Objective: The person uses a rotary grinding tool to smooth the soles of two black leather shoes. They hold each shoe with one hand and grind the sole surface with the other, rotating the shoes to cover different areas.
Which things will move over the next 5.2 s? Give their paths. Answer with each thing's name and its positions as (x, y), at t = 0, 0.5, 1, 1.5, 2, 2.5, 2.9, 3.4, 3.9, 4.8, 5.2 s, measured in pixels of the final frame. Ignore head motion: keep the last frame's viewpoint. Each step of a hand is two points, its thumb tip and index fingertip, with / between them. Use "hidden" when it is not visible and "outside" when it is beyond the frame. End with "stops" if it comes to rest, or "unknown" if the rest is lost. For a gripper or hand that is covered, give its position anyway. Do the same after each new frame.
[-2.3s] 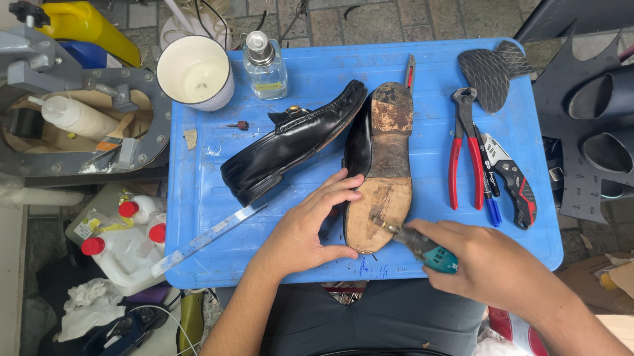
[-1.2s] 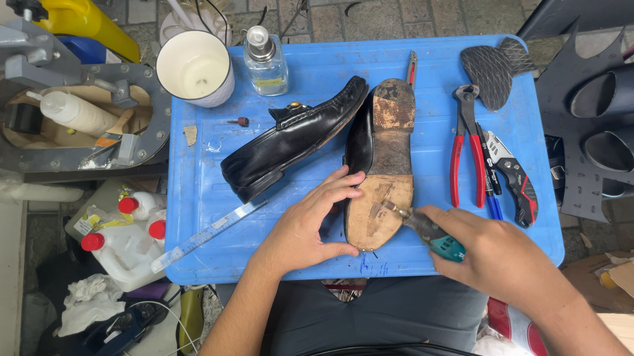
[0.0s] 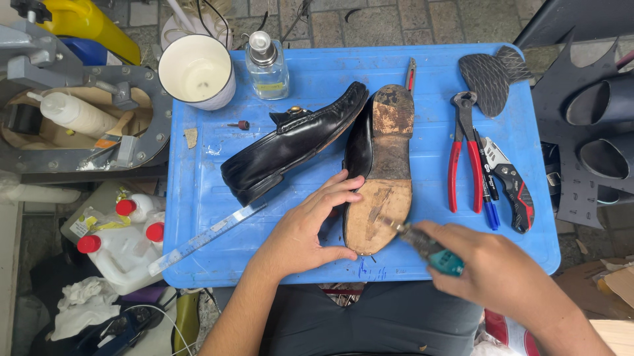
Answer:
teal and gray rotary grinding tool: (438, 255) (429, 255) (434, 251) (434, 247) (431, 248) (435, 242) (430, 249) (429, 246) (428, 246) (458, 222) (434, 238)
left hand: (357, 262)/(360, 197) (358, 263)/(360, 193) (357, 263)/(359, 193) (357, 263)/(359, 193) (357, 263)/(358, 193) (356, 263)/(357, 195) (355, 264)/(357, 194) (356, 262)/(357, 194) (358, 262)/(358, 193) (389, 264)/(363, 188) (360, 241)/(332, 155)
right hand: (433, 270)/(419, 217) (431, 270)/(413, 218) (430, 269)/(414, 217) (432, 266)/(416, 215) (425, 266)/(410, 218) (427, 265)/(414, 216) (428, 265)/(417, 216) (426, 262)/(415, 213) (423, 261)/(412, 210) (441, 246)/(438, 192) (417, 262)/(418, 210)

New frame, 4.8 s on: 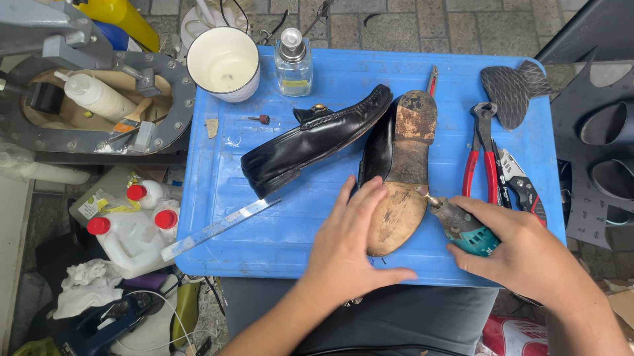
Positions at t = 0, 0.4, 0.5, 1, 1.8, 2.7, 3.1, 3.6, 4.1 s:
teal and gray rotary grinding tool: (471, 234) (444, 248) (438, 249) (430, 251) (427, 253) (425, 255) (428, 253) (424, 257) (421, 258)
left hand: (399, 271)/(380, 193) (370, 246)/(351, 158) (373, 252)/(358, 163) (383, 246)/(364, 170) stops
right hand: (451, 256)/(453, 203) (426, 271)/(430, 219) (418, 267)/(425, 214) (414, 263)/(420, 216) (413, 265)/(416, 218) (413, 265)/(414, 218) (412, 266)/(414, 218) stops

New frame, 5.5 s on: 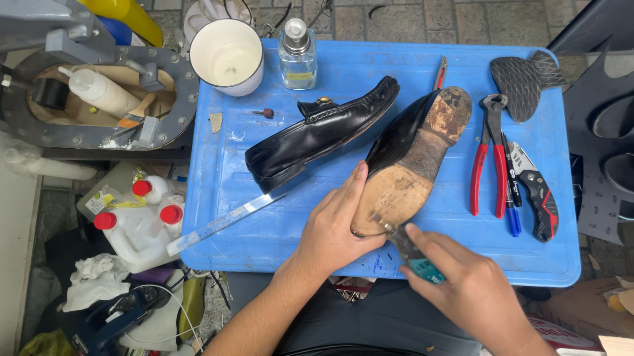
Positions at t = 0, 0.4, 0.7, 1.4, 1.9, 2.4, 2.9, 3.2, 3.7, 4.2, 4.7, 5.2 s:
teal and gray rotary grinding tool: (420, 263) (423, 260) (418, 263) (426, 258) (422, 263) (419, 269) (417, 271) (417, 268) (419, 270) (419, 270) (411, 271) (449, 239)
right hand: (407, 272)/(411, 224) (407, 270)/(411, 224) (406, 272)/(408, 222) (408, 270)/(416, 221) (408, 273)/(414, 225) (408, 274)/(413, 227) (406, 277)/(412, 228) (405, 274)/(413, 227) (406, 276)/(414, 228) (404, 277)/(414, 228) (397, 278)/(405, 230) (429, 253)/(444, 203)

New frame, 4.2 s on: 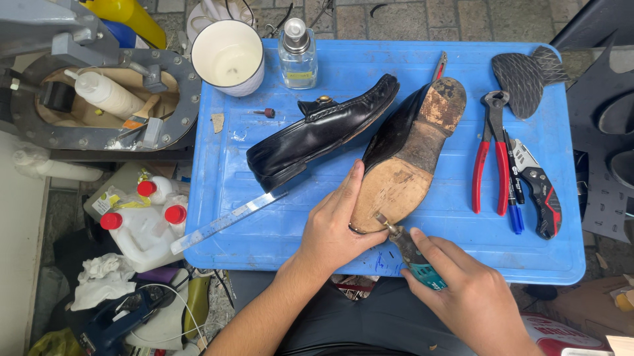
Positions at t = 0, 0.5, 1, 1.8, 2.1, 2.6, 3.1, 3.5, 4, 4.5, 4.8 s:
teal and gray rotary grinding tool: (421, 267) (413, 268) (451, 236) (437, 243) (439, 241) (439, 238) (438, 237) (436, 238) (437, 237) (435, 237) (438, 233)
right hand: (406, 273)/(415, 224) (399, 275)/(407, 227) (431, 250)/(446, 200) (420, 250)/(436, 201) (420, 250)/(437, 202) (421, 249)/(438, 201) (419, 247)/(437, 198) (417, 247)/(433, 198) (419, 246)/(435, 197) stops

